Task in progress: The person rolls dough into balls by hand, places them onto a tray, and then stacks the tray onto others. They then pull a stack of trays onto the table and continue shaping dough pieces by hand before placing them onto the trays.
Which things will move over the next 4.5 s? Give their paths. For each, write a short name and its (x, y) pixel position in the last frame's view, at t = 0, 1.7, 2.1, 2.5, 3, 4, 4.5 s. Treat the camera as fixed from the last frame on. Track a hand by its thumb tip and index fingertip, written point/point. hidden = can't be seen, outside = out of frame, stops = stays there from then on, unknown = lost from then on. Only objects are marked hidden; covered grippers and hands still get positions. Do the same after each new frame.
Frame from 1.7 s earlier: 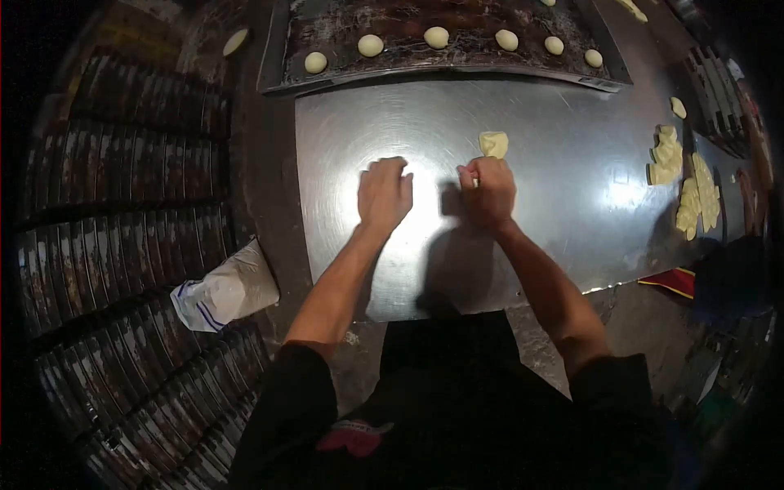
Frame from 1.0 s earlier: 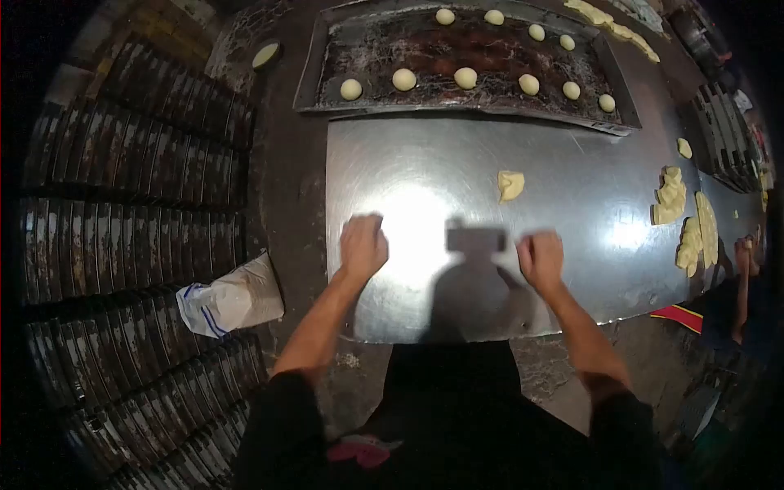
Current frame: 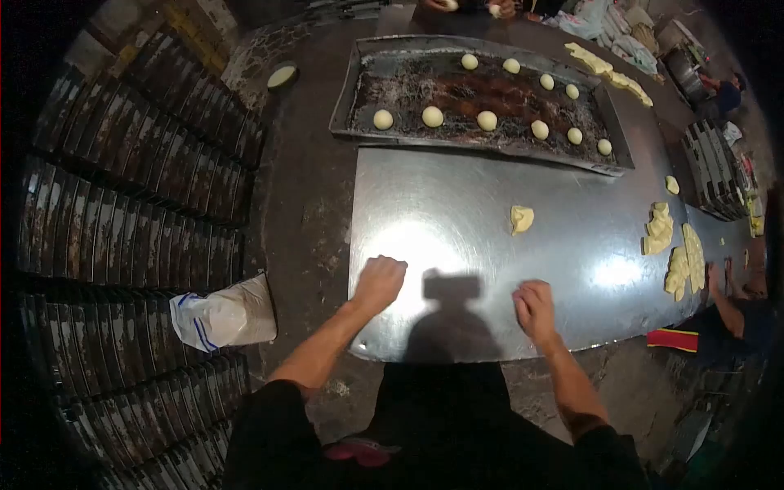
dough ball: (522, 219) (483, 252) hidden hidden hidden hidden (429, 198)
dough ball: hidden (621, 245) hidden hidden hidden hidden (537, 211)
left hand: (399, 270)/(401, 263) (495, 244)/(489, 232) (403, 289)/(403, 282) (405, 289)/(404, 283) (428, 233)/(427, 221) (409, 252)/(412, 248) (436, 200)/(417, 163)
right hand: (525, 294)/(526, 292) (624, 244)/(624, 248) (516, 297)/(517, 295) (514, 298)/(516, 293) (508, 233)/(513, 233) (525, 274)/(529, 269) (530, 214)/(535, 200)

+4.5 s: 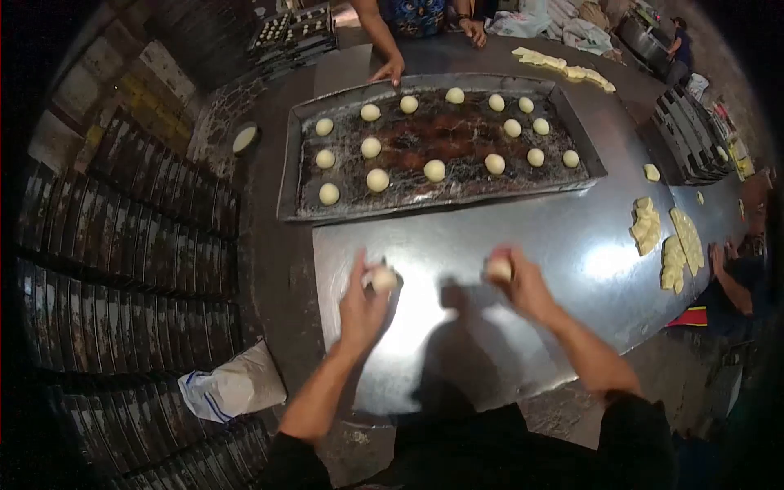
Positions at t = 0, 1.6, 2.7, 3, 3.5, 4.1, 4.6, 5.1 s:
left hand: (387, 285)/(361, 250) outside unknown
right hand: (491, 274)/(495, 256) (406, 442)/(412, 434) unknown

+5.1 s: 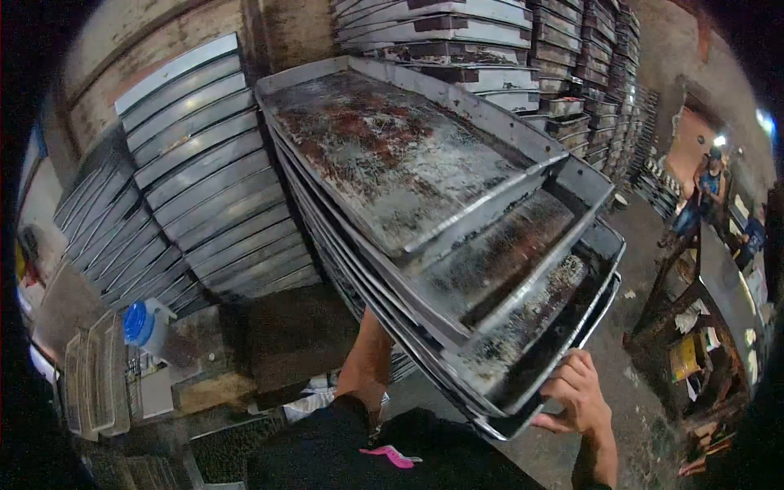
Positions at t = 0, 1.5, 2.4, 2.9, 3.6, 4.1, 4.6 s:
stack of metal baking trays: (435, 233) (442, 223) (476, 225) (481, 219) (534, 206) (532, 240) (532, 235)
slab of divided dough: hidden (371, 13) (371, 13) (371, 13) (371, 13) (371, 13) (594, 410)
left hand: (383, 244)/(385, 235) (379, 262)/(390, 268) (365, 235)/(383, 244) (384, 188)/(406, 193) (445, 233)/(461, 238) (428, 235)/(436, 240) (561, 427)/(565, 413)
right hand: (525, 419)/(545, 392) (486, 239)/(523, 249) (308, 216)/(312, 220) (322, 166)/(318, 162) (529, 260)/(552, 264) (525, 286)/(545, 281) (605, 420)/(616, 425)

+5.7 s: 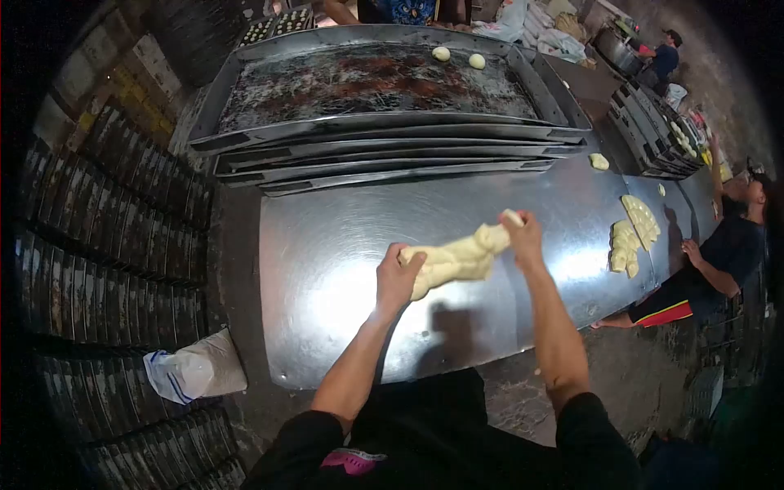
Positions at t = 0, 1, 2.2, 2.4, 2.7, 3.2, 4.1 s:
slab of divided dough: (458, 257) (439, 232) stops
dough ball: hidden (304, 306) hidden hidden hidden hidden (250, 168)
dough ball: hidden (402, 314) hidden hidden hidden hidden (346, 147)
left hand: (425, 253)/(413, 247) (295, 305)/(295, 304) (326, 289)/(325, 285) (330, 315)/(331, 309) (330, 292)/(327, 284) (315, 311)/(318, 301) (249, 168)/(238, 144)
right hand: (495, 219)/(503, 218) (391, 313)/(393, 299) (386, 289)/(390, 287) (383, 303)/(389, 302) (373, 284)/(378, 281) (398, 307)/(403, 302) (333, 159)/(341, 137)

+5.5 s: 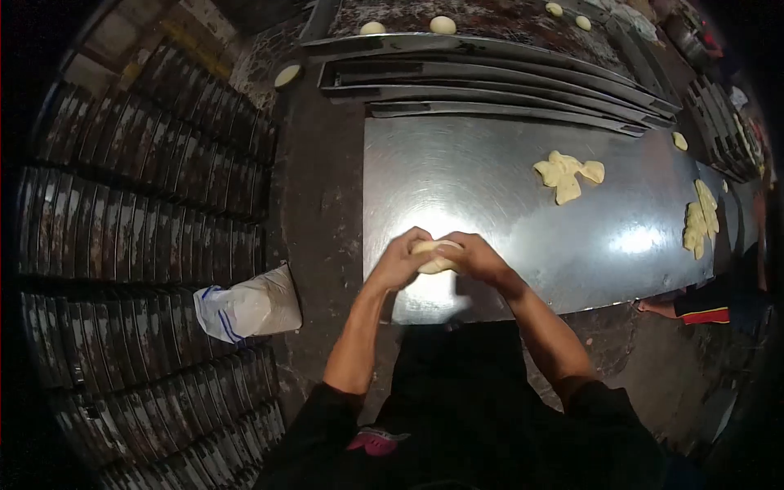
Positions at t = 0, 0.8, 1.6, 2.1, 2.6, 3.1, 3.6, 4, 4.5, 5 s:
dough ball: (425, 255) hidden hidden hidden hidden (494, 4) (495, 29) stops
dough ball: (447, 255) hidden hidden hidden hidden (614, 21) (559, 43) stops
left hand: (433, 253)/(431, 244) (458, 228)/(457, 222) (452, 215)/(454, 207) (413, 227)/(417, 221) (419, 193)/(415, 182) (509, 11)/outside (551, 164)/(538, 154) (466, 202)/(462, 196) (431, 244)/(427, 238) (435, 195)/(433, 185)
right hand: (444, 253)/(442, 249) (499, 226)/(504, 224) (504, 207)/(508, 204) (521, 244)/(523, 241) (513, 204)/(517, 196) (601, 20)/(609, 16) (580, 180)/(584, 183) (620, 237)/(627, 233) (532, 264)/(534, 254) (530, 199)/(537, 197)

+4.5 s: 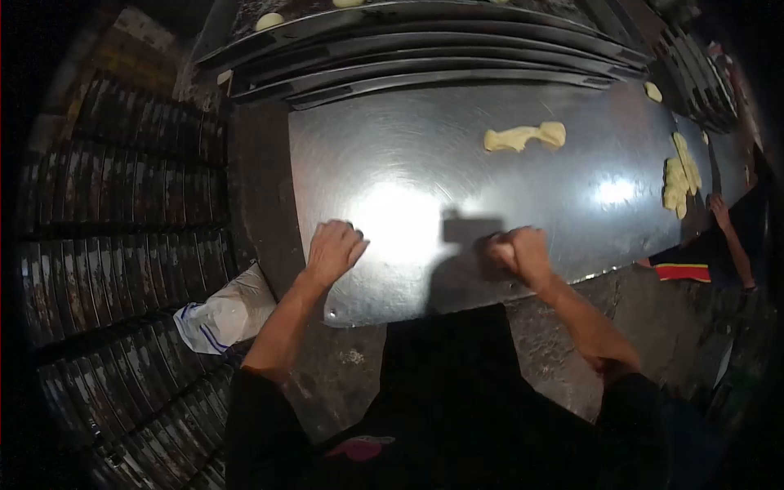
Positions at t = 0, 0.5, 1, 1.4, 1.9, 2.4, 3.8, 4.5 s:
dough ball: hidden hidden hidden hidden hidden (351, 191) (546, 3) hidden
dough ball: hidden hidden hidden hidden (522, 234) (499, 185) (582, 18) (582, 18)
left hand: (371, 241)/(365, 235) (367, 187)/(364, 177) (388, 189)/(386, 181) (380, 204)/(382, 194) (341, 208)/(340, 203) (360, 190)/(354, 179) (415, 216)/(406, 211) (381, 204)/(376, 195)
right hand: (488, 246)/(489, 235) (477, 175)/(485, 172) (470, 186)/(475, 180) (471, 194)/(478, 194) (506, 220)/(509, 212) (498, 186)/(502, 178) (555, 204)/(551, 199) (467, 187)/(473, 185)

